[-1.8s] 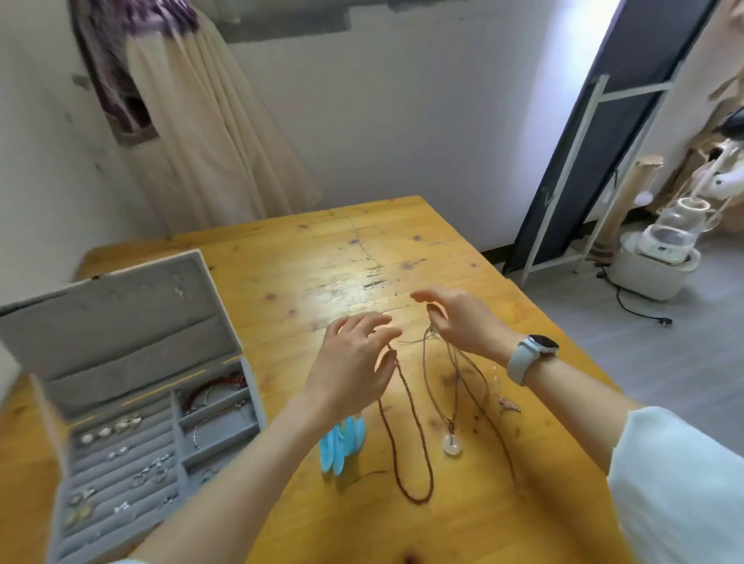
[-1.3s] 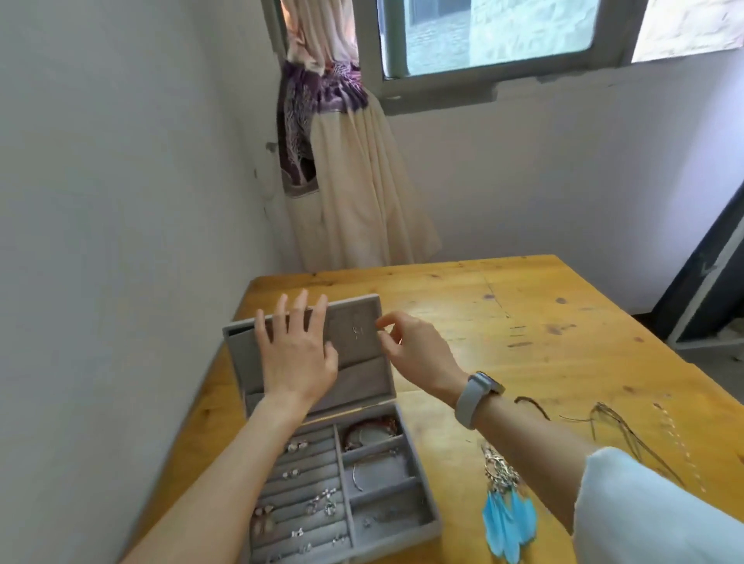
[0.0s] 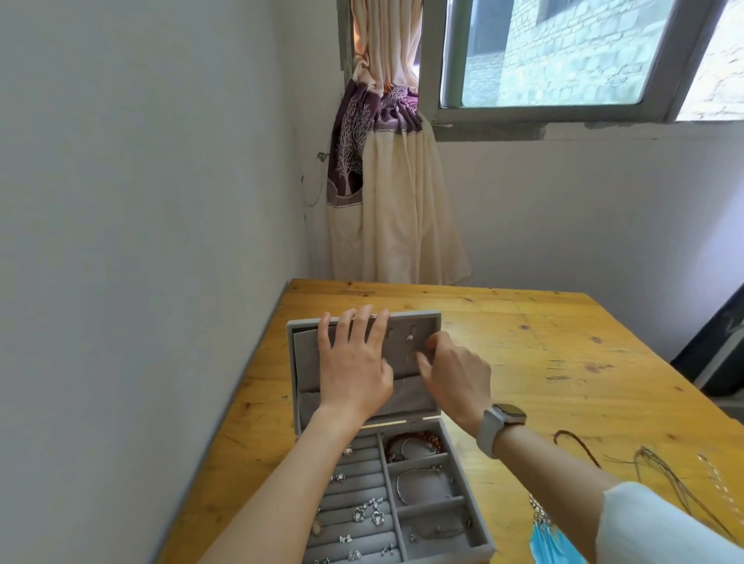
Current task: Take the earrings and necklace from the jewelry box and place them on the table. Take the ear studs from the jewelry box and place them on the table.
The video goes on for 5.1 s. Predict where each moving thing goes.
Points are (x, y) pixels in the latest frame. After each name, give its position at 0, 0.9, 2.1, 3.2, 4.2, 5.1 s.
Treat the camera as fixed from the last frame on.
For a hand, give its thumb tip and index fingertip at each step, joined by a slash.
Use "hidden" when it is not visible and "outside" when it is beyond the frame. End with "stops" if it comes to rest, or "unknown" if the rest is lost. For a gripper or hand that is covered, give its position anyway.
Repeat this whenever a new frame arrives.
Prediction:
silver necklace with round pendant: (412, 341) (411, 327) outside outside outside outside
left hand: (379, 367)/(378, 317) (380, 368)/(379, 317) outside outside outside (302, 479)/(304, 454)
right hand: (417, 342)/(427, 336) (419, 297)/(420, 303) outside outside outside/(728, 443) (372, 457)/(361, 444)

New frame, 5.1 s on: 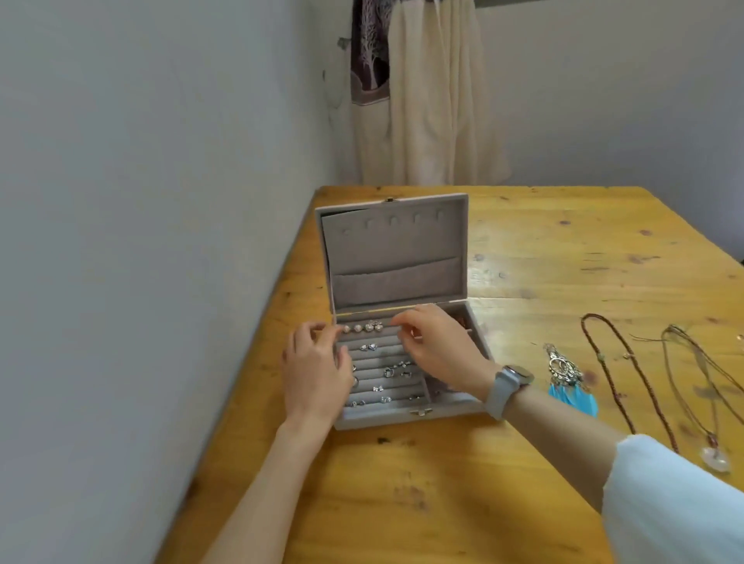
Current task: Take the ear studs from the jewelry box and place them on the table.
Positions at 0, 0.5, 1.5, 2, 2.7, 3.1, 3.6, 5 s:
white pearl earring: (346, 329) (347, 325) (433, 438) (438, 436) (450, 438) stops
white pearl earring: (357, 328) (356, 324) (452, 435) (448, 429) stops
gold bead earring: (369, 328) (369, 328) (369, 328) (369, 328) (369, 328) (369, 326) (370, 325) (480, 426)
gold bead earring: (379, 327) (379, 327) (379, 327) (379, 327) (379, 327) (379, 327) (380, 324) (498, 426)
left hand: (339, 345)/(339, 326) (342, 343)/(342, 330) (431, 444)/(431, 435) (434, 439)/(430, 424) (360, 340)/(360, 327) (362, 337)/(359, 321) (367, 334)/(366, 324) (482, 427)/(470, 417)
right hand: (400, 328)/(390, 320) (360, 328)/(360, 321) (451, 437)/(455, 429) (453, 434)/(450, 415) (407, 327)/(399, 320) (378, 321)/(377, 312) (382, 322)/(381, 311) (498, 427)/(503, 426)

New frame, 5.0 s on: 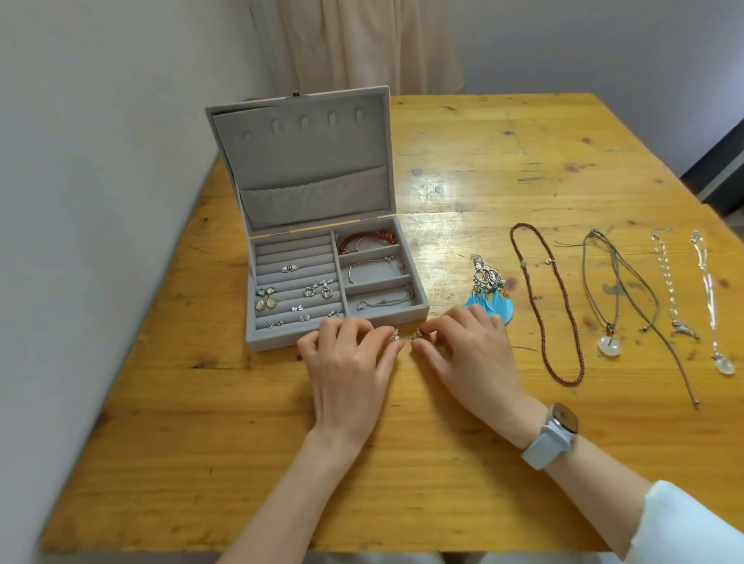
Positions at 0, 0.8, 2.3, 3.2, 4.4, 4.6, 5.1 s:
small crystal stud: (285, 269) (285, 269) (301, 311) (335, 375) (334, 383) stops
small crystal stud: (293, 267) (293, 267) (351, 304) (345, 375) (342, 381) stops
oval drop earring: (271, 300) (271, 300) (271, 300) (271, 300) (268, 291) (274, 298) (329, 295)
left hand: (398, 336)/(389, 328) (379, 333)/(380, 317) (305, 314)/(304, 308) (331, 381)/(334, 364) (256, 286)/(261, 269) (256, 285)/(259, 275) (266, 303)/(269, 300)
right hand: (415, 335)/(424, 335) (417, 335)/(410, 325) (360, 308)/(354, 301) (351, 380)/(342, 365) (266, 283)/(266, 276) (270, 285)/(272, 282) (331, 290)/(330, 293)

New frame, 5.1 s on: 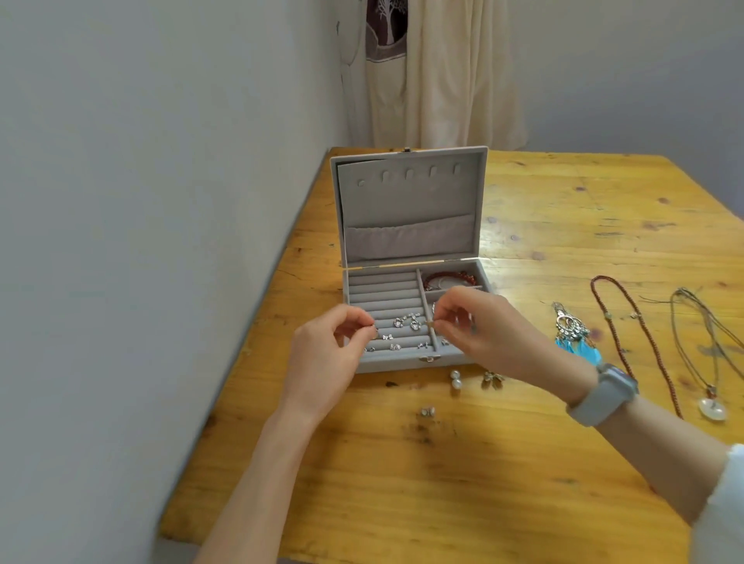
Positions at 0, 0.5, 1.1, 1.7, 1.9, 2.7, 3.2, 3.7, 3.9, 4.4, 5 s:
oval drop earring: (374, 329) (490, 472) (483, 449) (475, 461) (470, 447) (469, 430) (469, 430) (469, 430) (469, 430) hidden hidden
oval drop earring: (431, 327) (525, 481) (499, 445) (502, 456) (490, 441) (481, 432) (481, 432) (481, 432) (481, 432) hidden hidden
silver crystal drop earring: (399, 322) (399, 322) (399, 322) (399, 322) (399, 322) (399, 322) (411, 323) (400, 298) (418, 326) (466, 377) (528, 444)
silver crystal drop earring: (415, 323) (415, 323) (415, 323) (415, 323) (415, 323) (415, 323) (417, 318) (438, 312) (482, 339) (573, 498) (539, 440)
left hand: (374, 329)/(381, 327) (497, 464)/(512, 474) (476, 428)/(485, 434) (479, 433)/(487, 434) (471, 415)/(475, 410) (422, 346)/(423, 334) (406, 305)/(408, 300) (397, 298)/(400, 294) (415, 325)/(427, 301) (537, 452)/(537, 441) (532, 443)/(547, 446)
right hand: (432, 323)/(434, 326) (517, 464)/(520, 473) (503, 442)/(498, 442) (504, 426)/(500, 440) (490, 419)/(490, 426) (462, 355)/(454, 357) (415, 311)/(410, 305) (443, 311)/(440, 309) (483, 339)/(480, 336) (562, 470)/(550, 464) (537, 427)/(526, 423)

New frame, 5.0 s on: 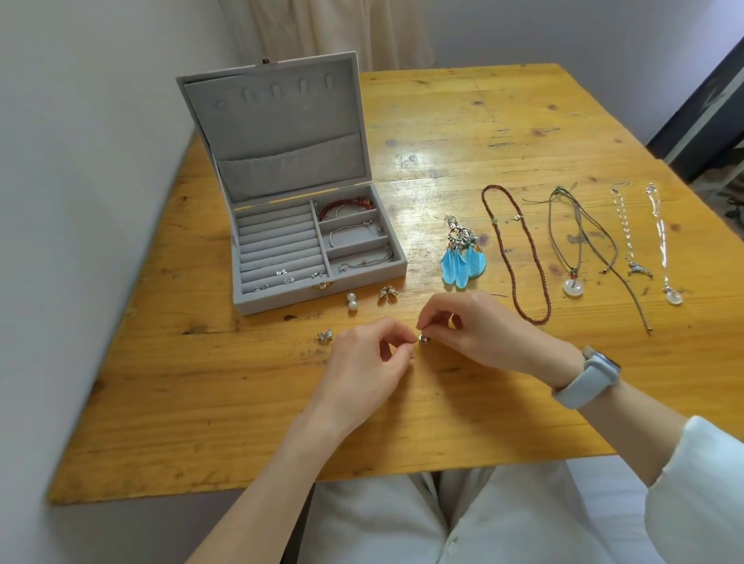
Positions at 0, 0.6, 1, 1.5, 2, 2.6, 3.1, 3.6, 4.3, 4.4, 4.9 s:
silver crystal drop earring: (414, 345) (405, 367) (402, 367) (404, 366) (403, 363) (398, 348) (405, 356) (405, 347) (402, 338) stops
silver crystal drop earring: (424, 340) (425, 351) (444, 387) (433, 366) (436, 359) (432, 341) (439, 358) (427, 342) (423, 336) stops
left hand: (414, 343)/(425, 342) (413, 349)/(419, 348) (404, 348)/(411, 348) (403, 342)/(410, 339) (401, 340)/(406, 338) (395, 332)/(399, 333) (409, 339)/(414, 339) (406, 317)/(409, 309) (322, 270)/(327, 257) (285, 266)/(289, 254) (256, 270)/(261, 262)
right hand: (423, 329)/(414, 328) (423, 340)/(416, 343) (432, 372)/(431, 378) (430, 349)/(429, 355) (430, 343)/(426, 348) (427, 330)/(421, 327) (424, 343)/(417, 343) (417, 328)/(410, 326) (369, 260)/(354, 260) (339, 251)/(324, 254) (286, 263)/(280, 266)

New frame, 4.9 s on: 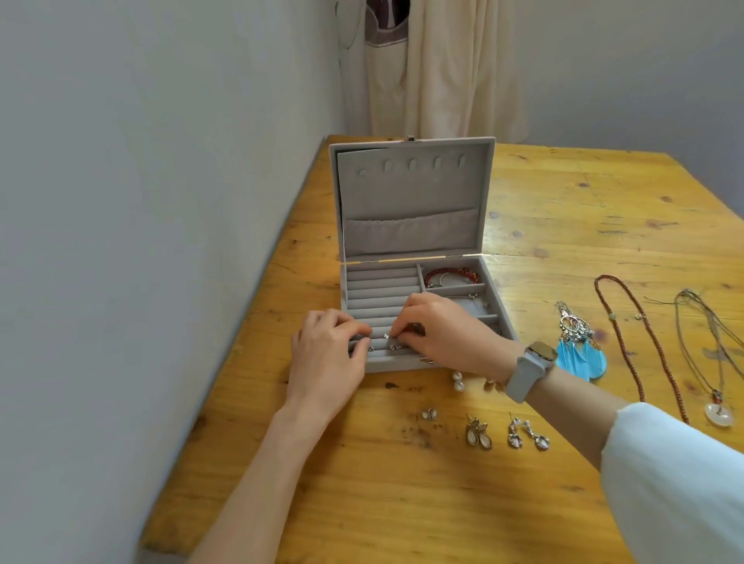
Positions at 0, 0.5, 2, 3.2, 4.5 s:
tiny silver ear stud: hidden (387, 338) (379, 441) (382, 441) hidden
tiny silver ear stud: (387, 336) (409, 332) (399, 441) (393, 440) hidden
small silver ear stud: (363, 349) (363, 349) (363, 349) (363, 347) (411, 456)
small silver ear stud: (372, 350) (372, 350) (372, 350) (370, 347) (439, 463)
left hand: (366, 331)/(369, 323) (390, 330)/(392, 322) (376, 444)/(375, 432) (354, 348)/(359, 334) (409, 458)/(412, 454)
right hand: (395, 329)/(386, 329) (414, 324)/(414, 330) (409, 442)/(411, 436) (371, 341)/(360, 335) (439, 458)/(442, 460)

